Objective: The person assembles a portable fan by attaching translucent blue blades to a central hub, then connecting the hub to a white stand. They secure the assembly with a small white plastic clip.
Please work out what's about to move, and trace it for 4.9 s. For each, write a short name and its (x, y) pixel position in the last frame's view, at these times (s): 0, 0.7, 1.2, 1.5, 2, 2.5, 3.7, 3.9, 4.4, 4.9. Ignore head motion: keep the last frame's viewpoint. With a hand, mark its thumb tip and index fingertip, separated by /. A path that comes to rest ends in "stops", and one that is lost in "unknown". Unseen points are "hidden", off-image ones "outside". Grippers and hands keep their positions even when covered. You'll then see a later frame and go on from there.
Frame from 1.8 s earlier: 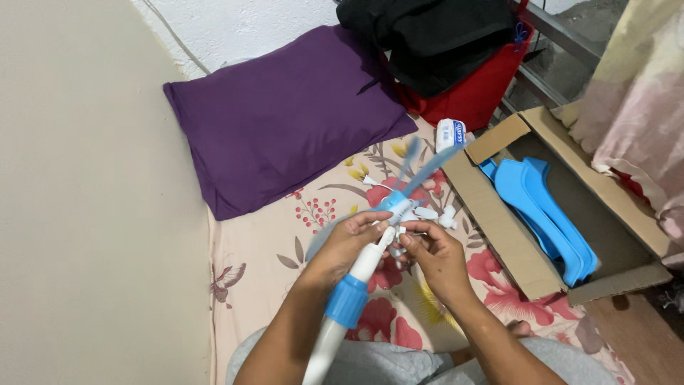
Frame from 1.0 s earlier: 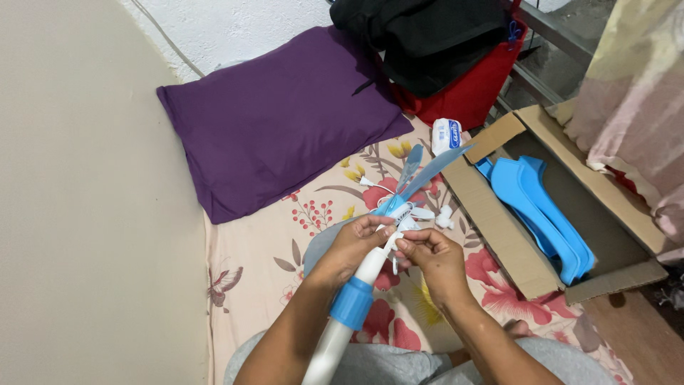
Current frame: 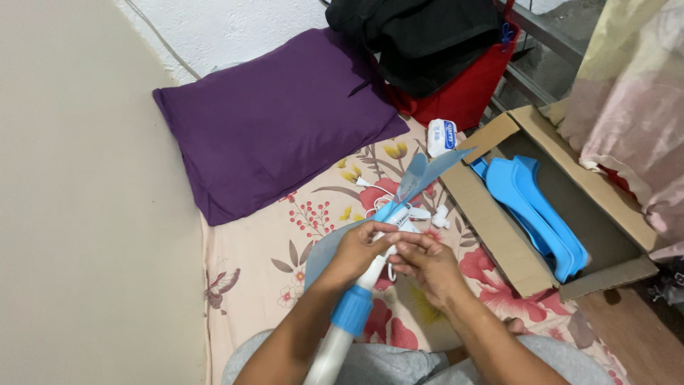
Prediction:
fan head with translucent blue blades and white motor: (392, 215) (383, 211) (383, 210) (386, 214) (382, 210) (380, 208) (392, 218) (395, 220) (397, 223) (392, 225)
white stand pole with blue collar: (352, 309) (343, 316) (341, 318) (349, 320) (351, 327) (351, 324) (361, 316) (359, 317) (366, 317) (374, 325)
left hand: (393, 238)/(394, 234) (366, 246)/(368, 222) (360, 244)/(369, 233) (373, 247)/(376, 238) (373, 255)/(369, 245) (376, 249)/(374, 246) (386, 244)/(396, 255) (383, 245)/(393, 255) (393, 247)/(398, 255) (398, 254)/(400, 254)
right hand: (403, 246)/(397, 238) (394, 248)/(388, 240) (400, 248)/(391, 249) (391, 251)/(386, 244) (389, 259)/(377, 250) (390, 260)/(378, 243) (437, 218)/(425, 214) (416, 233)/(409, 232) (431, 228)/(420, 225) (436, 229)/(424, 227)

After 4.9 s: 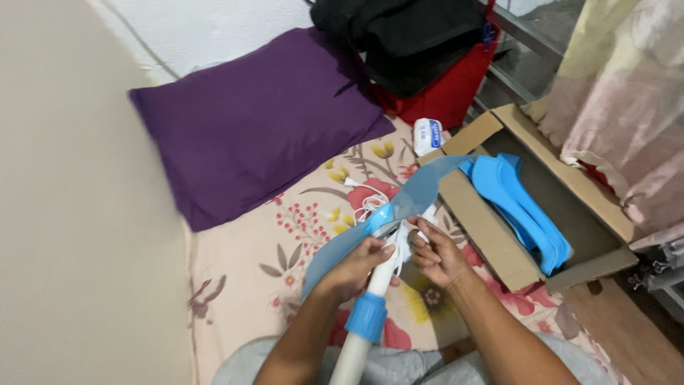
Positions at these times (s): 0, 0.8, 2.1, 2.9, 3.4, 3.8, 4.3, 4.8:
fan head with translucent blue blades and white motor: (384, 220) (374, 204) (370, 207) (353, 214) (366, 215) (377, 228) stops
white stand pole with blue collar: (367, 318) (351, 310) (349, 318) (349, 313) (360, 319) (369, 334) (364, 332) (364, 324)
small metal bolt: hidden (432, 276) (432, 276) (432, 276) (433, 278) (430, 228) (416, 240) (415, 252)
left hand: (389, 248)/(391, 249) (372, 235)/(386, 234) (369, 248)/(379, 252) (366, 238)/(385, 245) (380, 245)/(390, 245) (391, 261)/(401, 258) (389, 263)/(398, 266) (389, 261)/(398, 264)
right hand: (426, 224)/(414, 222) (426, 220)/(429, 223) (399, 214)/(396, 216) (425, 212)/(417, 219) (435, 262)/(443, 264) (449, 230)/(447, 227) (431, 237)/(428, 232) (427, 247)/(422, 241)

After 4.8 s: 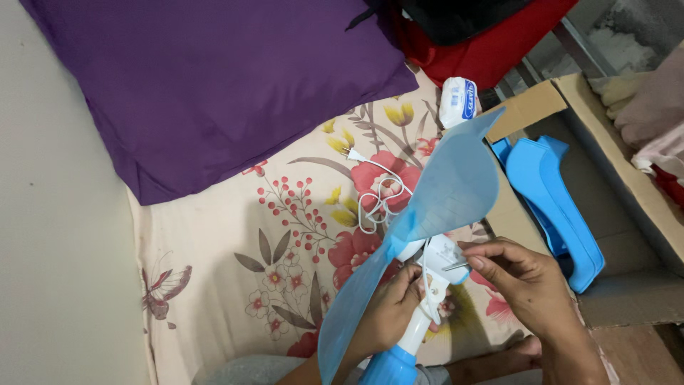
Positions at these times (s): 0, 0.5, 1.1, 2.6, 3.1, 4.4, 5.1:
fan head with translucent blue blades and white motor: (406, 236) (408, 232) (401, 227) (416, 224) (414, 226) (406, 229) (403, 225)
white stand pole with blue collar: (392, 365) (389, 362) (383, 357) (389, 355) (387, 357) (381, 359) (379, 359)
small metal bolt: (455, 266) (454, 264) (450, 266) (448, 272) (444, 279) (429, 285) (423, 285)
left hand: (426, 282)/(434, 282) (433, 291)/(434, 270) (421, 283)/(415, 264) (425, 269)/(429, 263) (425, 274)/(423, 263) (419, 278)/(417, 266) (413, 274)/(413, 261)
right hand: (475, 263)/(466, 254) (474, 262)/(466, 254) (469, 269)/(465, 261) (457, 280)/(460, 265) (453, 280)/(456, 270) (441, 293)/(439, 283) (440, 295)/(428, 280)

